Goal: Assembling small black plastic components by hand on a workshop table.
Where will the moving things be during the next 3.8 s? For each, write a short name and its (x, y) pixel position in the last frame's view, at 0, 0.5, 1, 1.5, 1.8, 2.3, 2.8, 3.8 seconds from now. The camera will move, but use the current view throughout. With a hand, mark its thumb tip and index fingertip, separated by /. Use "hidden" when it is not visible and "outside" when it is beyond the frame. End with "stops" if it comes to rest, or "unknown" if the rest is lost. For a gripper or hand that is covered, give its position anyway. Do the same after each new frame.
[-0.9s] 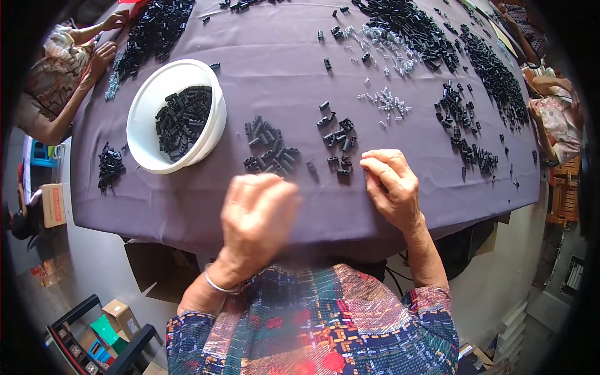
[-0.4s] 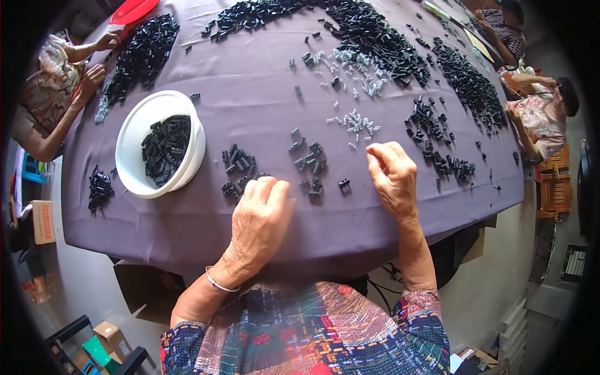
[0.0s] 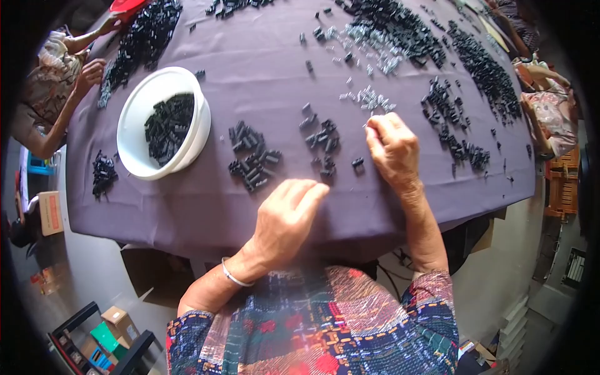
black plastic cylindrical housing: hidden (317, 197) (316, 200) (318, 203) (316, 206) (313, 212) (316, 214) (324, 199)
small metal spring: (366, 125) (363, 173) (324, 200) hidden hidden hidden hidden hidden
small black plastic insert piece: (329, 163) (329, 163) (329, 163) (329, 163) (329, 163) (329, 163) (331, 173) (334, 193)
left hand: (308, 198)/(320, 186) (307, 205)/(310, 188) (311, 209)/(310, 198) (313, 210)/(312, 198) (311, 214)/(310, 203) (308, 218)/(307, 209) (310, 220)/(309, 211) (319, 206)/(318, 195)
right hand: (369, 130)/(372, 126) (369, 178)/(370, 172) (336, 203)/(334, 196) (333, 209)/(328, 195) (352, 190)/(348, 179) (351, 171)/(347, 159) (345, 166)/(333, 152) (338, 196)/(339, 188)

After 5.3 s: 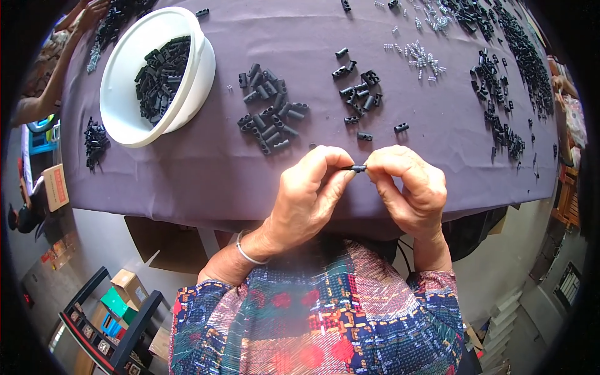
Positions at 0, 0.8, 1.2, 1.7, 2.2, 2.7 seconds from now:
black plastic cylindrical housing: (356, 169) (352, 156) (346, 157) (347, 154) (351, 163) (354, 171)
left hand: (348, 176)/(345, 162) (342, 160)/(345, 152) (335, 150)/(343, 149) (342, 160)/(344, 158) (349, 167)/(347, 167) (339, 159)/(344, 164)
right hand: (373, 174)/(374, 166) (349, 175)/(363, 147) (344, 167)/(357, 140) (342, 170)/(358, 143) (350, 176)/(357, 154) (350, 173)/(367, 163)

